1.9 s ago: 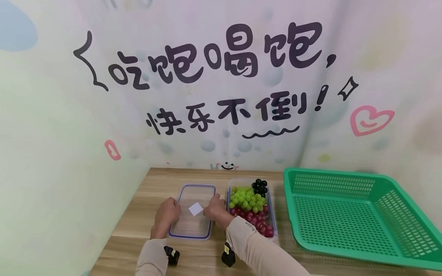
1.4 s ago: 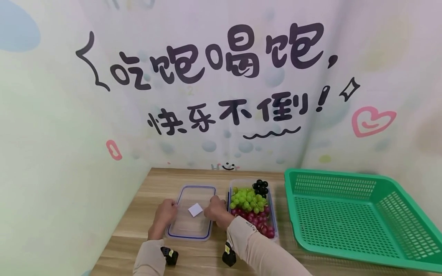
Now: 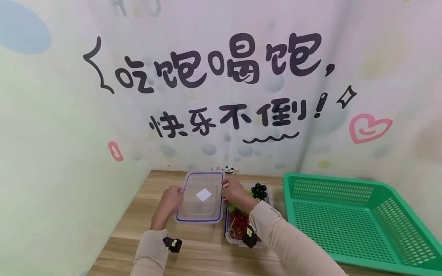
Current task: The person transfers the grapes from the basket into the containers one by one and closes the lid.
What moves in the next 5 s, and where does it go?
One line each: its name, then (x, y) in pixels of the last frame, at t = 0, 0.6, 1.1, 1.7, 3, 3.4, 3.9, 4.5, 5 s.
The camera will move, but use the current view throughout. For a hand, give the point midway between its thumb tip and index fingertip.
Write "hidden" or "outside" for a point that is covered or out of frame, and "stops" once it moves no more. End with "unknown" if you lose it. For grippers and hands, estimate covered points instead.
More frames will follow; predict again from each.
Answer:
clear plastic lid with blue rim: (202, 197) (214, 189) (228, 184) (238, 181) (249, 159) (250, 161) (253, 176) (253, 188) (253, 198)
left hand: (180, 195) (190, 187) (203, 181) (216, 177) (225, 159) (227, 162) (229, 176) (230, 186) (231, 197)
right hand: (221, 189) (233, 179) (248, 176) (257, 172) (269, 160) (270, 165) (271, 180) (270, 189) (265, 187)

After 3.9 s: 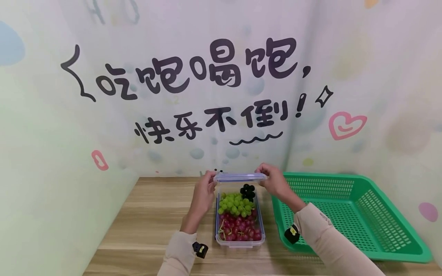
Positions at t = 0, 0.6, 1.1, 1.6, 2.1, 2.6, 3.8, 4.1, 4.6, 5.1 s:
clear plastic lid with blue rim: (240, 177) (240, 188) (240, 198) (239, 204) (238, 207) (238, 206) (238, 210) stops
left hand: (216, 178) (218, 187) (219, 198) (218, 203) (219, 201) (222, 188) stops
right hand: (257, 179) (256, 188) (252, 187) (249, 194) (251, 193) stops

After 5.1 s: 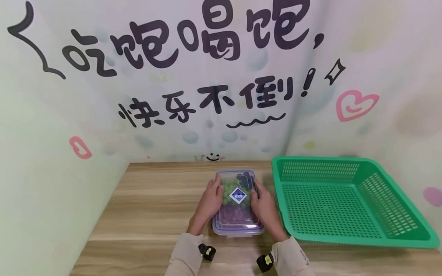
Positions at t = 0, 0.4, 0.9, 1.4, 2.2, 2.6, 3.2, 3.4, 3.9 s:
left hand: (219, 177) (212, 180) (214, 185) stops

